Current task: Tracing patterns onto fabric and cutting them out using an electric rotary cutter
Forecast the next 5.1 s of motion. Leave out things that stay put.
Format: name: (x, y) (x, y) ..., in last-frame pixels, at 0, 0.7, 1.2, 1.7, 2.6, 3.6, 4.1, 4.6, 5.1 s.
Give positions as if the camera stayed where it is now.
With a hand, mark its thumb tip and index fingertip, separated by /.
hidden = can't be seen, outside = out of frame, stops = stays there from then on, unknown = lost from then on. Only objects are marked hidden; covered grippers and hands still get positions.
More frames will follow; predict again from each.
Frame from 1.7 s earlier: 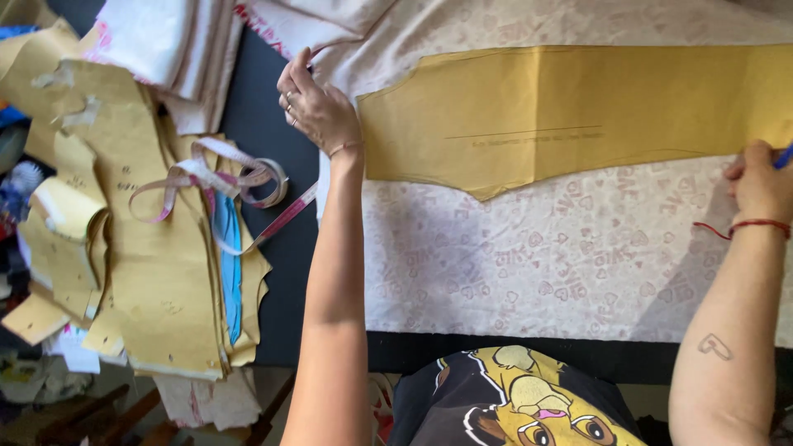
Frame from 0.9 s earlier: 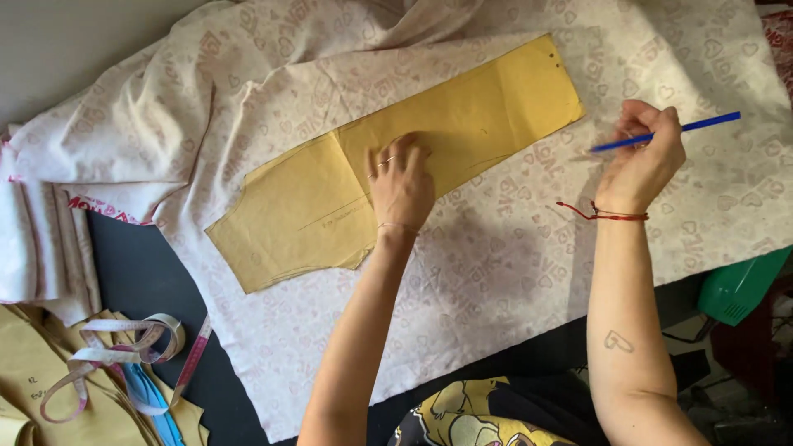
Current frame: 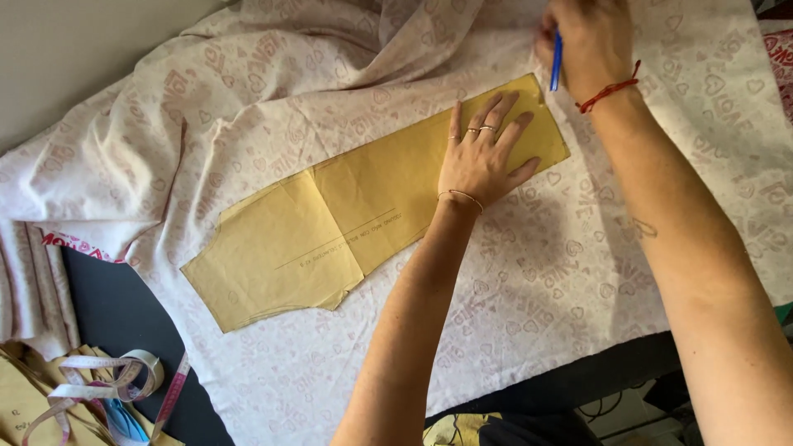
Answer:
blue ballpoint pen: (556, 57) (572, 108) (593, 178) (535, 208) (343, 304) (613, 127) (226, 215) (394, 133) (571, 83)
left hand: (537, 160)/(527, 115) (546, 163)/(531, 100) (550, 160)/(533, 97) (434, 182)/(439, 172) (334, 288)/(364, 250) (319, 260)/(333, 241) (322, 251)/(271, 218) (326, 250)/(272, 212) (308, 255)/(263, 238)
right hand: (547, 39)/(546, 33) (557, 93)/(550, 86) (578, 159)/(573, 153) (517, 183)/(512, 165) (328, 324)/(326, 315) (596, 127)/(597, 124) (212, 219)/(216, 219) (381, 129)/(385, 134) (566, 79)/(558, 80)

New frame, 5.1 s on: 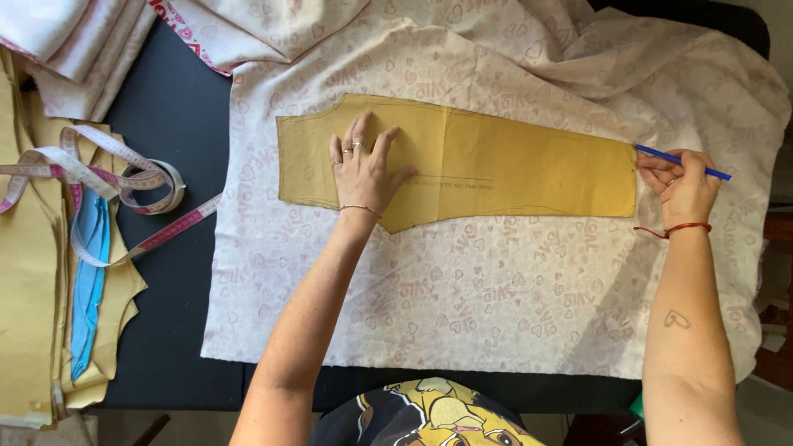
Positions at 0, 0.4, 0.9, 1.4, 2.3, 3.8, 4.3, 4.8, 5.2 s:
blue ballpoint pen: (682, 162) (407, 209) (346, 210) (410, 246) (313, 202) stops
pink and white measuring tape: (87, 180) (87, 180) (87, 180) (87, 180) (87, 188) (79, 236) (127, 214) (120, 229) (133, 223)
left hand: (412, 173)/(394, 132) (279, 181)/(292, 180) (293, 184)/(298, 180) (257, 193)/(254, 185) (157, 212)/(142, 218) (15, 351)/(28, 337) (82, 216)/(62, 222) (242, 178)/(234, 166) (259, 173)/(239, 164)
right hand: (681, 158)/(672, 156) (394, 203)/(386, 203) (330, 209)/(322, 207) (396, 232)/(383, 226) (301, 215)/(290, 192) stops

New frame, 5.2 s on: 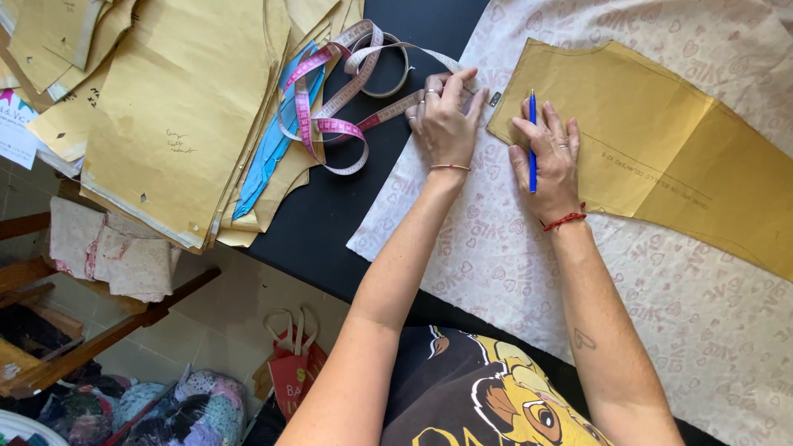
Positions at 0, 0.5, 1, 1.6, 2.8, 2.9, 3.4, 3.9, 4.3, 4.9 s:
tan paper trouser leg pattern: (663, 149) (663, 149) (663, 149) (663, 149) (663, 149) (663, 149) (663, 149) (663, 149) (663, 149) (653, 219)
blue ballpoint pen: (533, 141) (551, 127) (524, 63) (578, 120) (542, 72) (509, 79) (540, 13) (614, 130) (720, 370) (734, 381)
left hand: (484, 92)/(472, 73) (486, 90)/(454, 63) (488, 90)/(433, 52) (419, 81)/(409, 48) (494, 145)/(485, 107) (494, 147)/(483, 109) (494, 148)/(483, 109) (516, 159)/(501, 105) (549, 239)/(540, 172) (606, 224)/(634, 168)
right hand: (513, 147)/(514, 124) (536, 133)/(539, 94) (491, 70)/(488, 68) (563, 108)/(558, 91) (515, 68)/(515, 74) (487, 82)/(492, 83) (514, 18)/(521, 20) (595, 120)/(594, 127) (716, 355)/(698, 378) (666, 346)/(700, 331)

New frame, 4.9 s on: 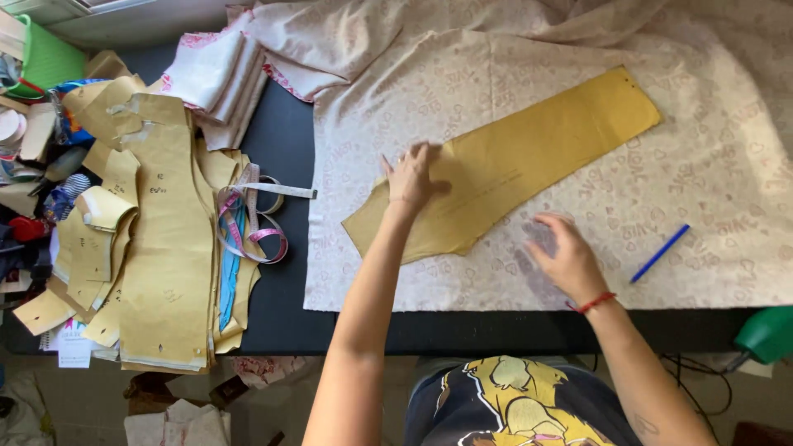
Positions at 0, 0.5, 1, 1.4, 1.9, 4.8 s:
tan paper trouser leg pattern: (502, 171) (510, 195) (485, 183) (532, 253) outside hidden
green electric rotary cutter: (765, 337) (765, 337) (765, 337) (765, 337) (765, 337) outside
left hand: (450, 190)/(436, 148) (452, 224)/(437, 182) (462, 220)/(447, 181) (568, 335)/(544, 329) outside outside
right hand: (530, 241)/(537, 215) (583, 324)/(587, 302) outside outside outside outside

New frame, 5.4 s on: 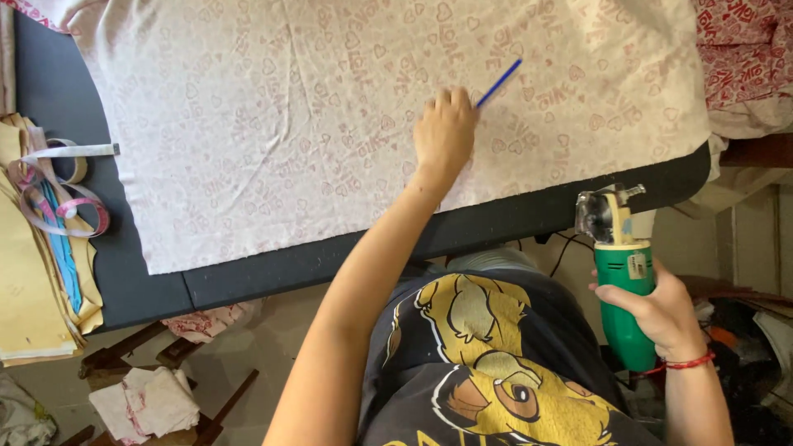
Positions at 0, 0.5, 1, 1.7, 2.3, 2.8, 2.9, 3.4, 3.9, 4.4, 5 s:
blue ballpoint pen: (496, 85) (507, 10) stops
green electric rotary cutter: (623, 279) (578, 259) (558, 235) (536, 153) (577, 103) (588, 54) (570, 54) (495, 58) (424, 71) (373, 84) (393, 26)
left hand: (476, 112)/(460, 107) (492, 138)/(499, 129) (494, 195)/(508, 187) (490, 195)/(498, 193) (417, 198)/(426, 193) (292, 226)/(277, 209) (289, 229)/(266, 210) (288, 228)/(267, 209) (286, 229)/(263, 211) (280, 229)/(257, 212) (280, 230)/(256, 213)
right hand: (598, 291)/(603, 268) (557, 271)/(575, 245) (535, 235)/(549, 240) (514, 149)/(521, 162) (567, 128)/(571, 112) (591, 83)/(576, 57) (577, 82)/(564, 61) (503, 86)/(497, 69) (430, 96)/(432, 78) (377, 104)/(387, 97) (413, 45)/(400, 29)

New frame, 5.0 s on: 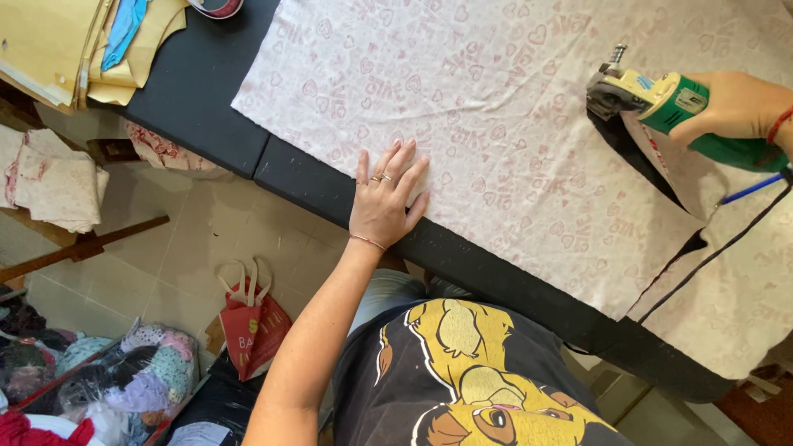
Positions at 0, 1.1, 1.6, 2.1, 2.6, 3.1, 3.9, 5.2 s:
green electric rotary cutter: (675, 108) (581, 74) (514, 52) (453, 31) outside outside (679, 386) (687, 337)
left hand: (426, 187)/(427, 158) (418, 186)/(421, 156) (358, 155)/(360, 141) (256, 102)/(248, 74) (250, 99)/(243, 74) (249, 97)/(242, 71) (382, 178)/(387, 164) (566, 334)/(599, 312)
right hand: (673, 140)/(666, 110) (584, 108)/(577, 79) (514, 90)/(515, 73) (447, 68)/(455, 50) (378, 33)/(391, 15) (325, 11)/outside (674, 413)/(669, 370) (687, 368)/(673, 321)

